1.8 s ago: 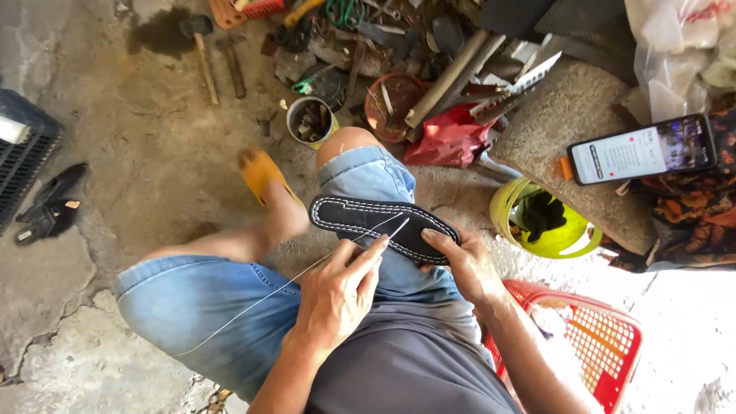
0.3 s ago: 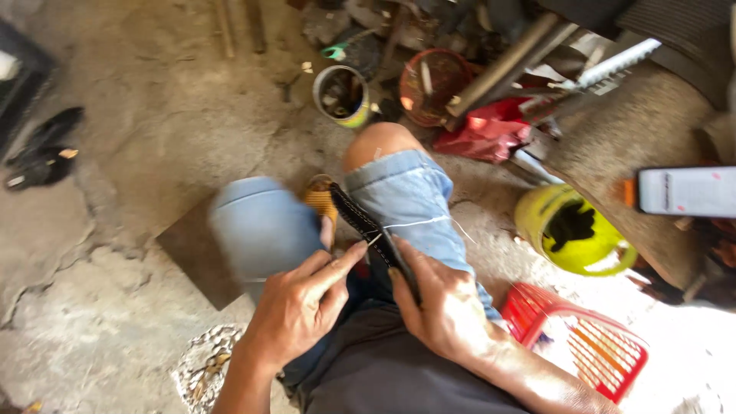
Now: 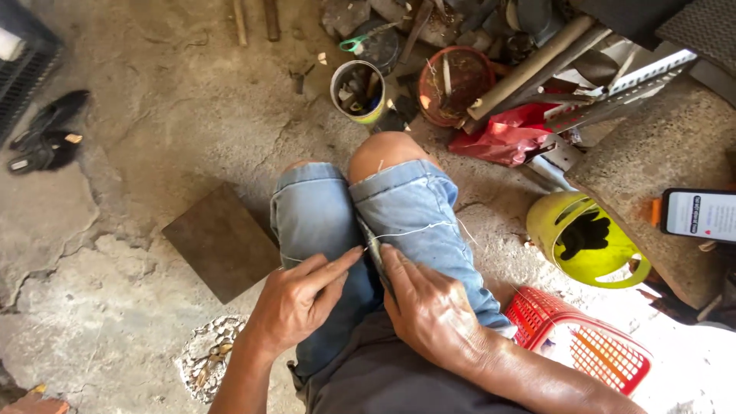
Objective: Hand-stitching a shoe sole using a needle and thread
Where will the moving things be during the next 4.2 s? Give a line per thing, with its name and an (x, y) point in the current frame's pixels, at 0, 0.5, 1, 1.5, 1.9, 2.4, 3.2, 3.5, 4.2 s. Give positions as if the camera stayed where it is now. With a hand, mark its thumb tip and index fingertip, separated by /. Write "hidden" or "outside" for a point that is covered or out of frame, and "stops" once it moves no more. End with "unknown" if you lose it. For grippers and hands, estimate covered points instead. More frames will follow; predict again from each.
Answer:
black shoe sole with white stitching: (376, 255) (369, 219) (331, 237) stops
wooden-handled stitching awl: (363, 248) (352, 227) (339, 225) (252, 252) (271, 246) (329, 228) (316, 253) (249, 289) (343, 245)
white stitching thread: (408, 231) (408, 231) (385, 225) (464, 254) (468, 242) (387, 214) (357, 235) (329, 245) (377, 222)
left hand: (340, 274)/(360, 247) (346, 238)/(353, 222) (329, 234)/(336, 222) (345, 241)/(348, 217) (382, 232)/(383, 231) (330, 233)/(328, 230) (346, 250)/(304, 270) (291, 283)/(256, 310) (339, 253)/(338, 261)
right hand: (388, 286)/(386, 246) (379, 270)/(381, 224) (390, 244)/(390, 227) (449, 271)/(437, 259) (452, 262)/(440, 258) (389, 224)/(384, 210) (363, 238)/(345, 203) (383, 247)/(374, 219) (355, 282)/(363, 210)

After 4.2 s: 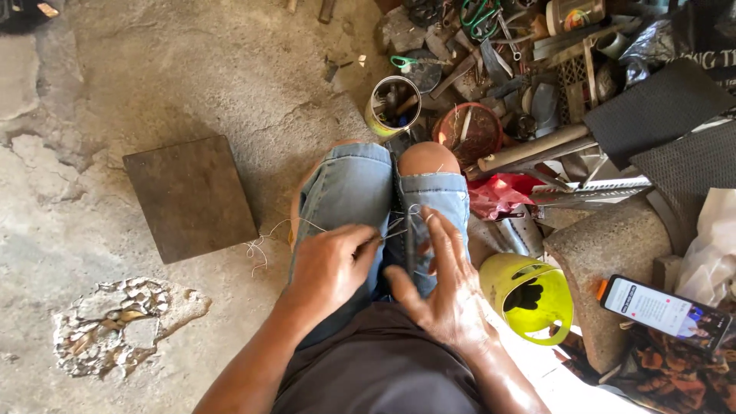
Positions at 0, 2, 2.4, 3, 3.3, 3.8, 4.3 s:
black shoe sole with white stitching: (407, 236) (437, 215) (433, 213) (411, 227) (403, 222) (412, 223) (419, 221)
wooden-handled stitching awl: (384, 237) hidden hidden (404, 246) (404, 260) (411, 261) (422, 258)
white stitching thread: (393, 228) hidden hidden (306, 237) (316, 236) (319, 235) (322, 234)
right hand: (395, 274)/(425, 211) (460, 233)/(451, 238) (456, 237)/(456, 244) (472, 239)/(459, 252) (528, 231)/(513, 243) (425, 301)/(440, 246) (424, 290)/(447, 288)

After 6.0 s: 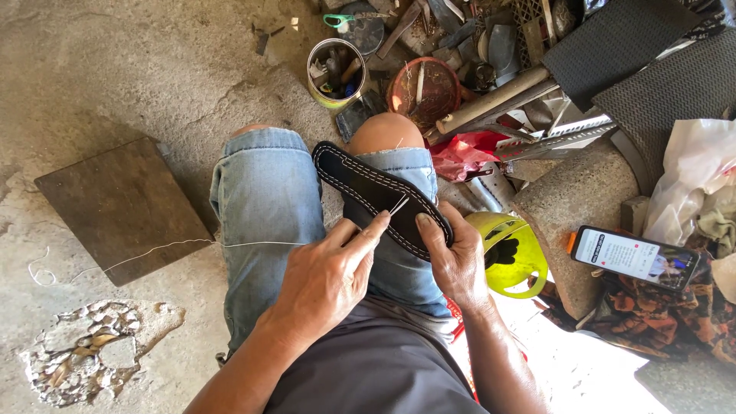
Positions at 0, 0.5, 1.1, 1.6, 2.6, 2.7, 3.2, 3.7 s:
black shoe sole with white stitching: (381, 198) (380, 197) (376, 196) (364, 192) (352, 226) stops
wooden-handled stitching awl: (391, 213) (389, 211) (384, 210) (387, 198) (347, 207) (347, 207) (348, 209) (257, 249)
white stitching thread: (247, 244) (247, 244) (247, 244) (247, 244) (370, 227) (365, 218) (364, 210) (305, 228)
left hand: (370, 243)/(395, 215) (367, 242)/(392, 214) (356, 242)/(386, 213) (352, 225)/(386, 202) (332, 217)/(340, 217) (336, 216)/(340, 217) (344, 221)/(338, 219) (297, 256)/(250, 277)
right hand: (422, 219)/(420, 228) (422, 219)/(422, 228) (408, 227)/(416, 229) (382, 233)/(390, 210) (397, 250)/(392, 248) (417, 250)/(403, 255) (379, 227)/(376, 198) (378, 246)/(381, 252)

